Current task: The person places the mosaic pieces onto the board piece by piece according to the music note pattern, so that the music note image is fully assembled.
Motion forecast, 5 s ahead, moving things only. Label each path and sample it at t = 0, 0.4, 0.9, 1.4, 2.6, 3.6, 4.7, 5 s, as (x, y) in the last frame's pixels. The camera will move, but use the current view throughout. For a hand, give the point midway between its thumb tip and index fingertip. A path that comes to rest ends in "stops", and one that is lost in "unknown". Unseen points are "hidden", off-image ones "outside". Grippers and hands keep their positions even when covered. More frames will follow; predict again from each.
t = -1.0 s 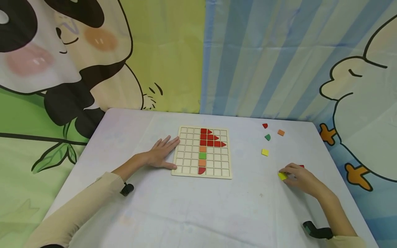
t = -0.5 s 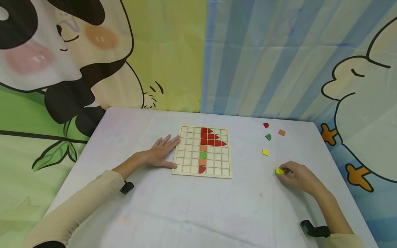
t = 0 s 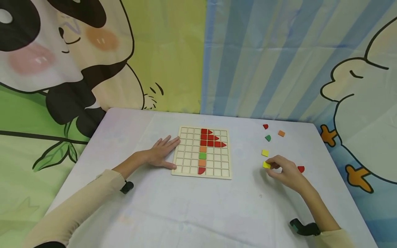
yellow square tile: (267, 165) (253, 164) (243, 162) (209, 165) (193, 170) stops
right hand: (266, 169) (251, 168) (240, 165) (207, 169) (191, 172) (189, 173) (205, 167) (237, 157)

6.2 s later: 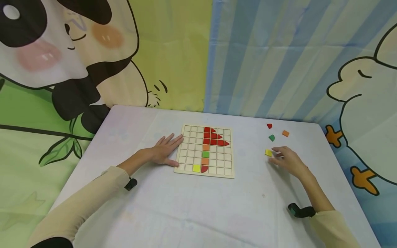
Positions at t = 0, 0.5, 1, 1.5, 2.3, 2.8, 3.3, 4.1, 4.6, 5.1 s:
yellow square tile: (269, 153) (269, 153) (268, 152) (268, 153) (270, 153) (263, 149) (247, 151) (220, 152) (199, 159) (197, 160)
right hand: (270, 156) (270, 156) (269, 156) (268, 155) (269, 156) (263, 152) (247, 153) (218, 155) (196, 161) (194, 162)

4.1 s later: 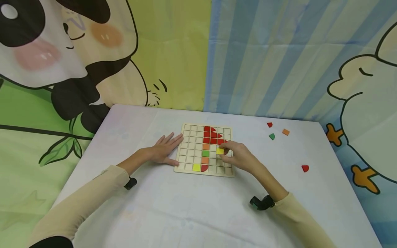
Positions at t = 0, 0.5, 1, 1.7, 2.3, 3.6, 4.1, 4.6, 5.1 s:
yellow square tile: (220, 151) (199, 158) stops
right hand: (218, 154) (196, 160) (194, 162) (195, 159) (206, 153) (268, 138) (271, 136) (271, 137) (267, 137)

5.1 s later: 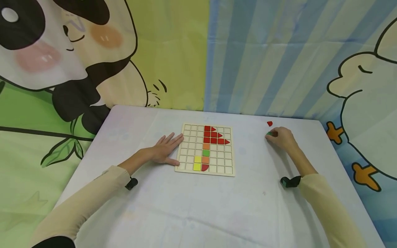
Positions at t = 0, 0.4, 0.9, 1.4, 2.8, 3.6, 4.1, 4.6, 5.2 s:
green quarter-circle tile: (271, 134) (237, 136) (202, 148) (197, 151) stops
right hand: (268, 135) (234, 139) (199, 152) (195, 155) (217, 152) (259, 149) (283, 155) (302, 168) (303, 170)

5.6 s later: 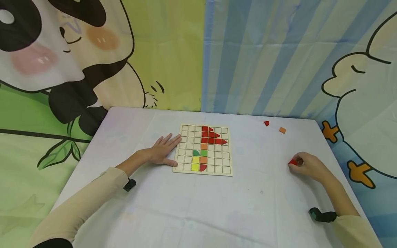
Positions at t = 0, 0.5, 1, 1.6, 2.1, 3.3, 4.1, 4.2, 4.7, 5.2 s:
red quarter-circle tile: (293, 163) (239, 162) (193, 163) (189, 163) (187, 164) (184, 162) (187, 165) stops
right hand: (291, 166) (236, 166) (192, 166) (187, 165) (185, 166) (182, 165) (185, 169) (185, 168) (202, 149) (258, 122)

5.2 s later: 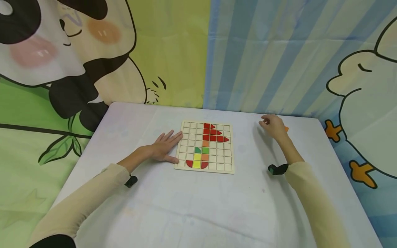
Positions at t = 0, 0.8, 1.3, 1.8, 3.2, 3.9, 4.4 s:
orange square tile: (287, 129) (285, 129) (285, 129) (276, 123) (190, 157) stops
right hand: (260, 120) (286, 127) (285, 128) (275, 122) (187, 159) stops

